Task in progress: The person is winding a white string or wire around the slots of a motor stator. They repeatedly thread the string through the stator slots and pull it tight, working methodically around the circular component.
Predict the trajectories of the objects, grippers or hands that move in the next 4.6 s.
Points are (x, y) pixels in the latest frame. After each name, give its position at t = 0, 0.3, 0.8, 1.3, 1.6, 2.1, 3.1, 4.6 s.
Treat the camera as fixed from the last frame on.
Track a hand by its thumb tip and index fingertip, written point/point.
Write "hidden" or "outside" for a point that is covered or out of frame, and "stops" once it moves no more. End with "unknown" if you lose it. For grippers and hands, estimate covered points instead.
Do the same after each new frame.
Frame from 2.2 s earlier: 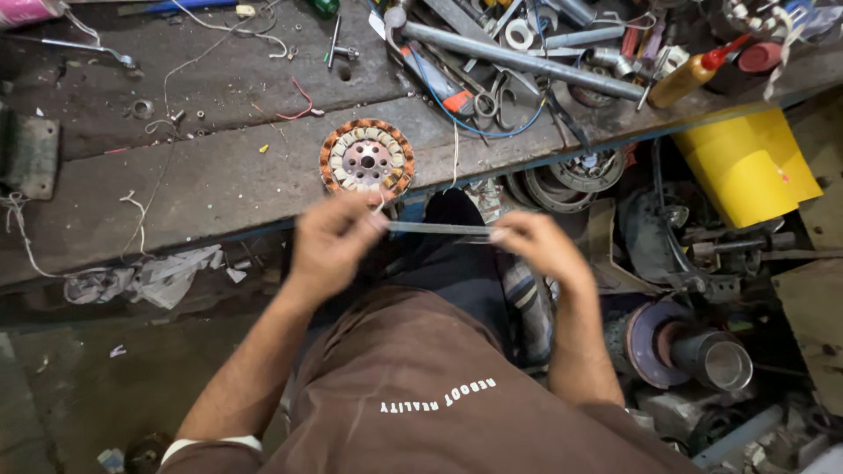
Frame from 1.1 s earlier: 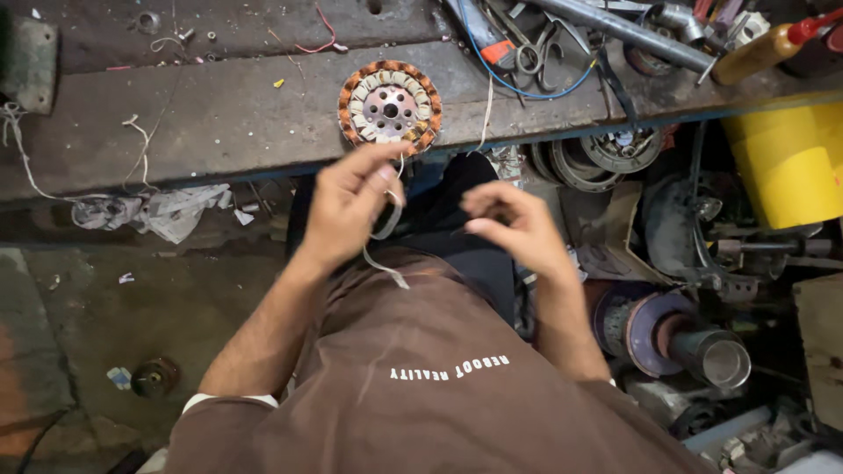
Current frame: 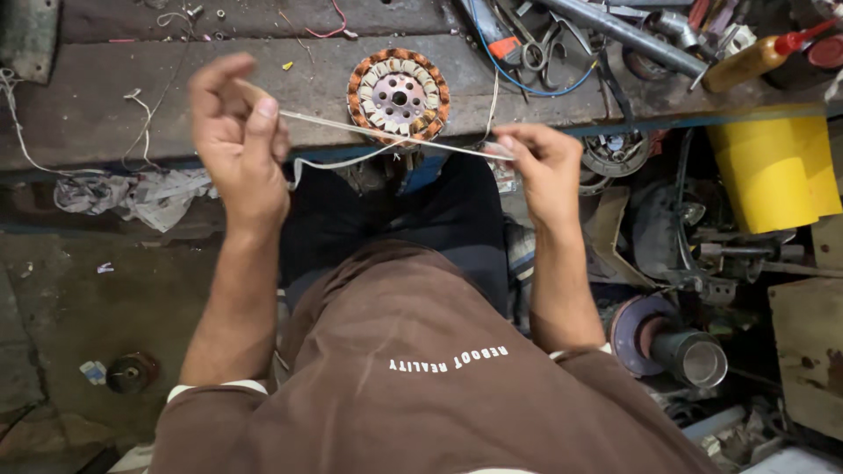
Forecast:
white lacing string: (362, 130) (310, 52) (443, 208) (428, 205) (426, 174) (409, 151) (402, 154) (400, 134)
left hand: (272, 98)/(247, 71) (251, 23)/outside (414, 134)/(413, 115) (417, 140)/(408, 125) (415, 139)/(405, 119) (405, 159)/(391, 155) (395, 132)/(389, 120) (402, 161)/(388, 162)
right hand: (501, 139)/(497, 130) (451, 94)/(445, 92) (440, 123)/(445, 116) (447, 118)/(462, 119) (436, 120)/(446, 117) (418, 101)/(427, 102) (412, 93)/(412, 83) (421, 95)/(417, 90)

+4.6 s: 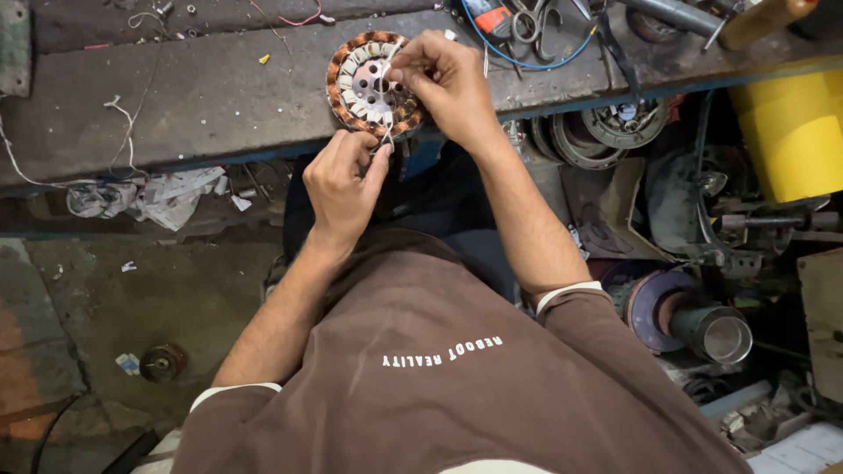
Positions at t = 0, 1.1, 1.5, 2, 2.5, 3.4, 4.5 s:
white lacing string: (385, 116) (385, 138) (378, 135) (320, 99) (383, 116) (382, 117) (380, 130)
left hand: (387, 145)/(372, 147) (388, 144)/(389, 153) (365, 125)/(376, 123) (383, 138)/(379, 129) (376, 110)/(376, 104) (372, 110)/(370, 109) (369, 118)/(365, 113)
right hand: (404, 73)/(399, 67) (390, 86)/(387, 74) (386, 96)/(381, 86) (392, 98)/(391, 93) (393, 100)/(395, 88) (378, 78)/(374, 68) (382, 90)/(385, 78)

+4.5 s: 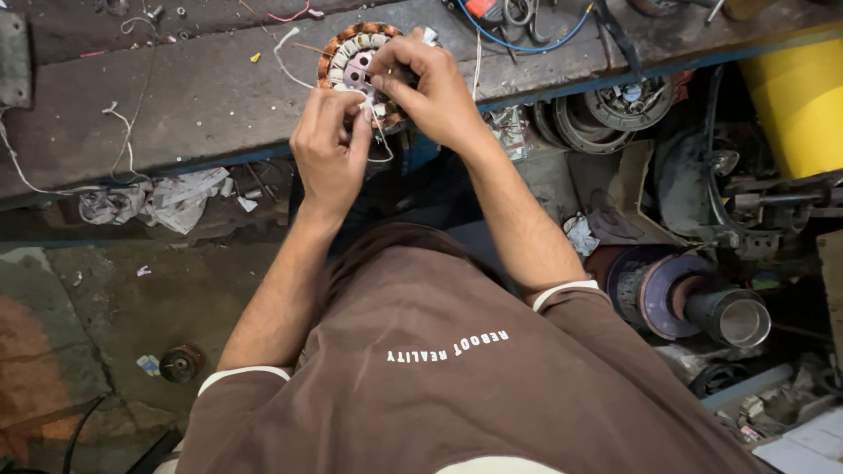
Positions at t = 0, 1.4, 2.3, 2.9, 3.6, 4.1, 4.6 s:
white lacing string: (377, 124) (382, 133) (392, 180) (393, 167) (351, 148) (344, 150) (344, 147)
left hand: (365, 112)/(360, 108) (364, 111)/(362, 100) (389, 108)/(385, 104) (395, 115)/(381, 130) (370, 116)/(366, 111) (374, 122)/(369, 113) (378, 127)/(372, 115)
right hand: (378, 83)/(379, 71) (387, 57)/(391, 52) (413, 87)/(423, 82) (413, 81)/(422, 81) (389, 46)/(394, 54) (386, 66)/(393, 62) (387, 74)/(389, 69)

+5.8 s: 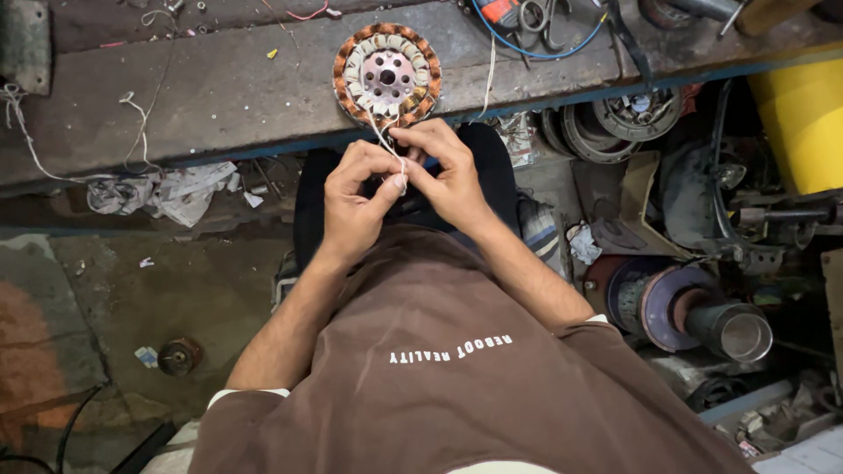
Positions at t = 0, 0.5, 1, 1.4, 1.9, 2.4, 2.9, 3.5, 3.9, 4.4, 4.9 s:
round copper-wound motor stator: (387, 76) (387, 76) (387, 76) (387, 76) (387, 76) (387, 76) (379, 76) (380, 75) (381, 65) (376, 64) (370, 54)
white lacing string: (389, 147) (376, 154) (322, 158) (453, 155) (478, 175) (471, 174) (426, 156) (411, 198) (419, 187) (405, 166) (414, 149)
thin copper wire needle: hidden (390, 166) (439, 154) (506, 202) hidden hidden hidden hidden hidden hidden hidden
left hand: (401, 179)/(399, 173) (361, 163)/(376, 165) (281, 67)/outside outside (402, 50)/outside (381, 94)/(387, 60) (385, 119)/(388, 105) (385, 116)/(388, 98) (392, 112)/(392, 97) (395, 96)/(387, 89) (391, 94)/(387, 80)
right hand: (403, 163)/(395, 132) (398, 175)/(395, 168) (476, 186)/(475, 185) (561, 185)/(552, 187) (559, 215)/(557, 219) (507, 170)/(534, 136) (433, 175)/(434, 192) (420, 234)/(440, 241) (453, 219)/(450, 220) (422, 222)/(425, 234) (418, 138)/(427, 162)

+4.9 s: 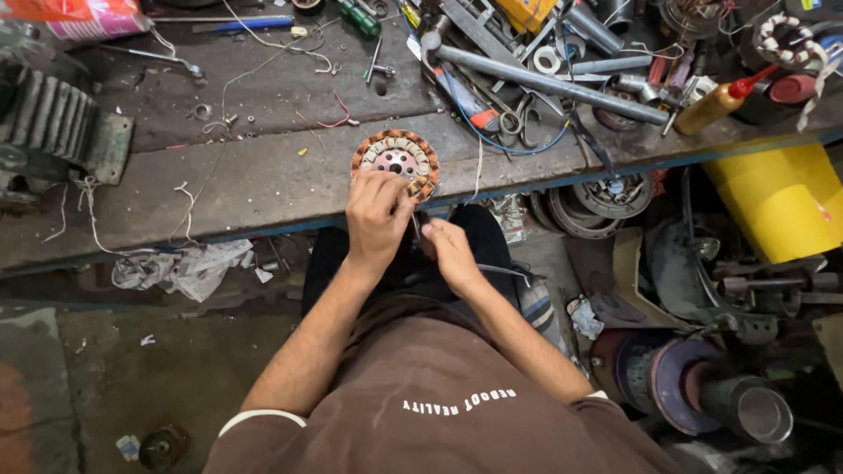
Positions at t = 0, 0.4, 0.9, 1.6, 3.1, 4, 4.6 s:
white lacing string: (424, 237) (437, 236) (440, 256) (457, 229) (393, 235) (413, 307) (429, 271)
left hand: (409, 194)/(406, 184) (414, 199)/(410, 189) (426, 238)/(426, 220) (362, 214)/(353, 229) (427, 275)/(425, 273) (409, 201)/(408, 185) (416, 200)/(409, 186)
right hand: (427, 228)/(434, 247) (457, 231)/(461, 253) (447, 270)/(445, 269) (562, 240)/(559, 247) (438, 294)/(434, 265) (460, 188)/(461, 182) (450, 174)/(450, 170)

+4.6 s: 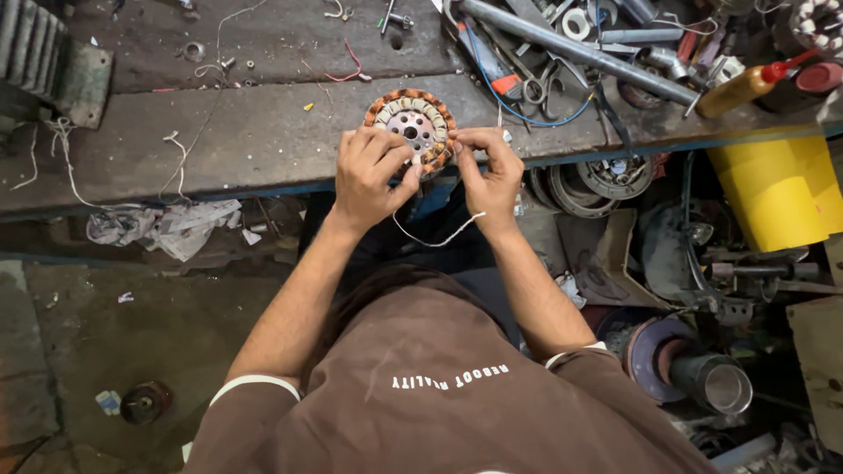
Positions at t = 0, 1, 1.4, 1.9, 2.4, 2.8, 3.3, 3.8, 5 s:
white lacing string: (429, 245) (411, 264) (459, 212) (446, 164) (451, 167) (455, 168) (421, 166) (408, 180) (422, 191)
left hand: (419, 168)/(413, 152) (413, 171)/(403, 164) (414, 176)/(405, 156) (414, 177)/(404, 159) (413, 178)/(404, 159) (413, 177)/(402, 159) (411, 174)/(400, 156) (405, 154)/(399, 137) (419, 159)/(422, 149)
right hand: (458, 141)/(459, 137) (453, 149)/(460, 148) (434, 122)/(428, 115) (412, 120)/(409, 114) (413, 116)/(412, 114) (413, 124)/(408, 120) (407, 138)/(407, 129) (419, 142)/(410, 122) (450, 182)/(457, 157)

